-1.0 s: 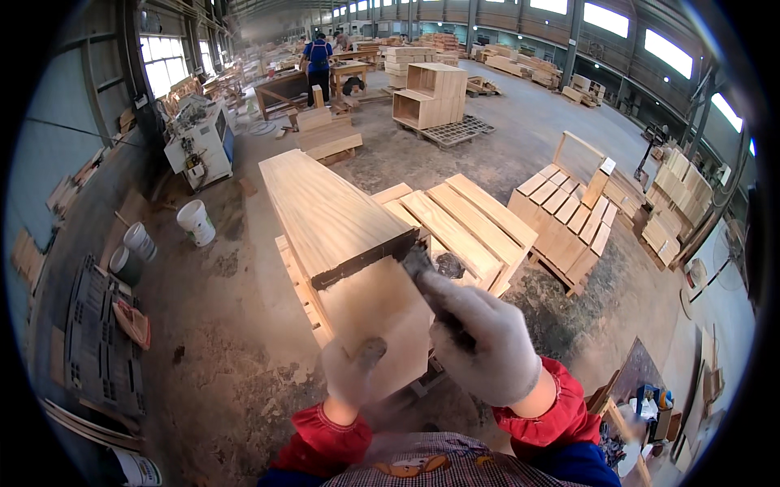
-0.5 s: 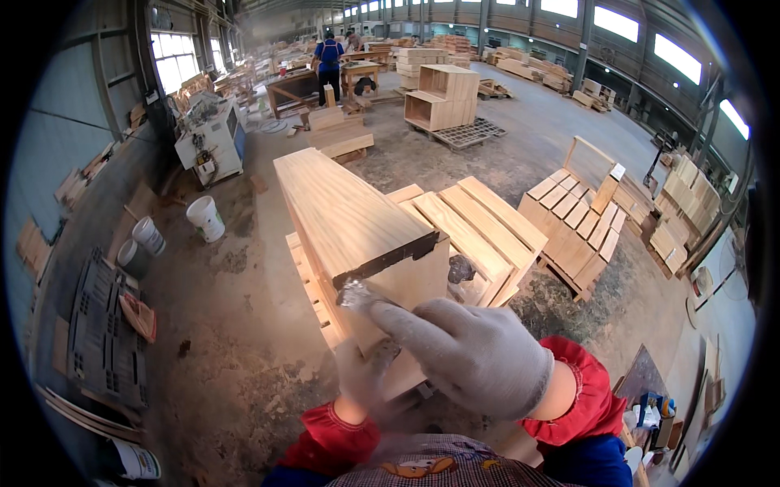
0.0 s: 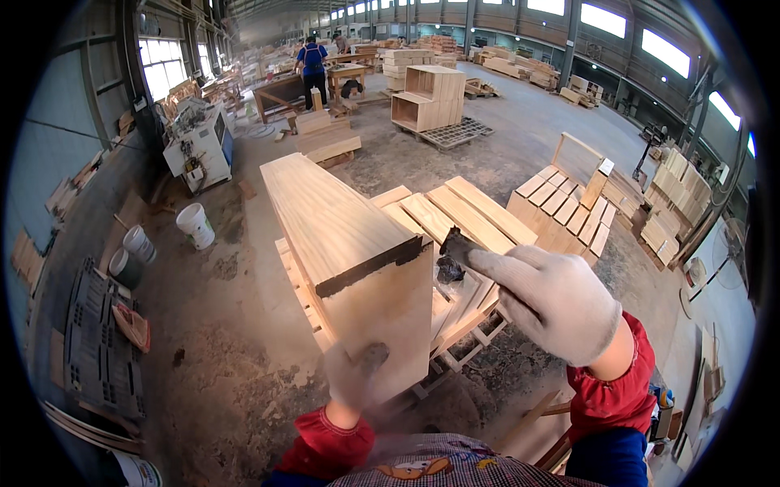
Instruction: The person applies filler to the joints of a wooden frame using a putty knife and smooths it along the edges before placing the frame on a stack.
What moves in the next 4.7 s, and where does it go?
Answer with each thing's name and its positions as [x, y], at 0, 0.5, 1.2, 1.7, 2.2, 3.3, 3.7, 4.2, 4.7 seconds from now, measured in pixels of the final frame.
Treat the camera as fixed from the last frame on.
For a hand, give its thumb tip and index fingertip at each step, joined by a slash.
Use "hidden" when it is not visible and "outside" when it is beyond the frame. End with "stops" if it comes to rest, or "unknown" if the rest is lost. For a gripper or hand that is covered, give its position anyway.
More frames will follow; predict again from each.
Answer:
wooden drawer frame: [351, 258] [352, 261] [352, 257] [351, 257] [357, 257] [355, 262] [349, 258] [358, 262] [378, 267]
putty knife: [469, 256] [444, 262] [358, 319] [385, 304] [389, 296] [490, 259] [376, 274] [533, 231] [483, 358]
left hand: [376, 349]/[382, 344] [385, 351]/[389, 342] [392, 350]/[399, 337] [400, 349]/[402, 339] [404, 353]/[403, 345] [390, 351]/[395, 348] [388, 349]/[391, 348] [369, 323]/[374, 315] [445, 359]/[436, 341]
right hand: [519, 302]/[484, 258] [493, 319]/[454, 267] [421, 356]/[373, 307] [422, 351]/[396, 295] [455, 328]/[399, 290] [523, 304]/[498, 267] [440, 326]/[397, 287] [545, 262]/[531, 211] [486, 323]/[484, 309]

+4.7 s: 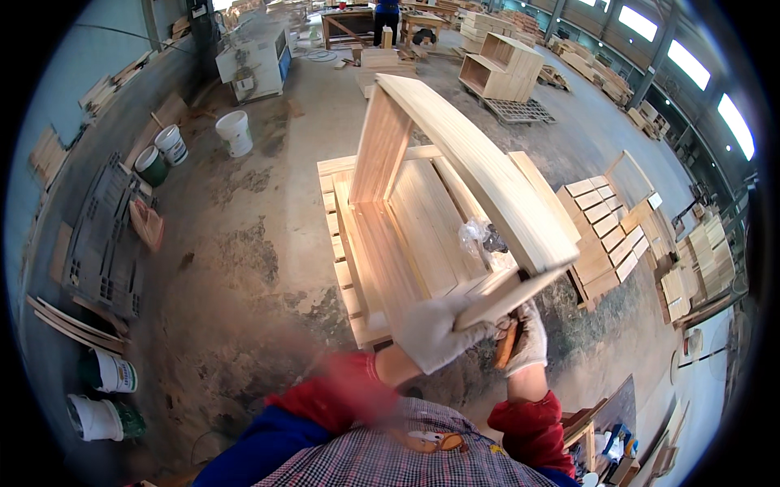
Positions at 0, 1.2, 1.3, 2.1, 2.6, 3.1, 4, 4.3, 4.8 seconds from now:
wooden drawer frame: [439, 213] [453, 229] [455, 220] [416, 227] [401, 219] [423, 197] [399, 164] [400, 167] [405, 167]
putty knife: [507, 338] [517, 331] [518, 330] [495, 332] [473, 350] [491, 313] [425, 321] [425, 321] [422, 312]
left hand: [488, 329]/[481, 308] [457, 149]/[451, 137] [449, 135]/[447, 119] [456, 190]/[449, 189] [394, 339]/[393, 299] [434, 311]/[432, 302] [407, 176]/[414, 169] [405, 174]/[412, 167] [396, 159]/[402, 154]
right hand: [522, 304]/[522, 290] [503, 322]/[501, 315] [516, 318]/[515, 308] [487, 334]/[493, 309] [473, 331]/[470, 317] [481, 308]/[486, 287] [435, 356]/[432, 317] [435, 353]/[433, 315] [433, 349]/[432, 310]

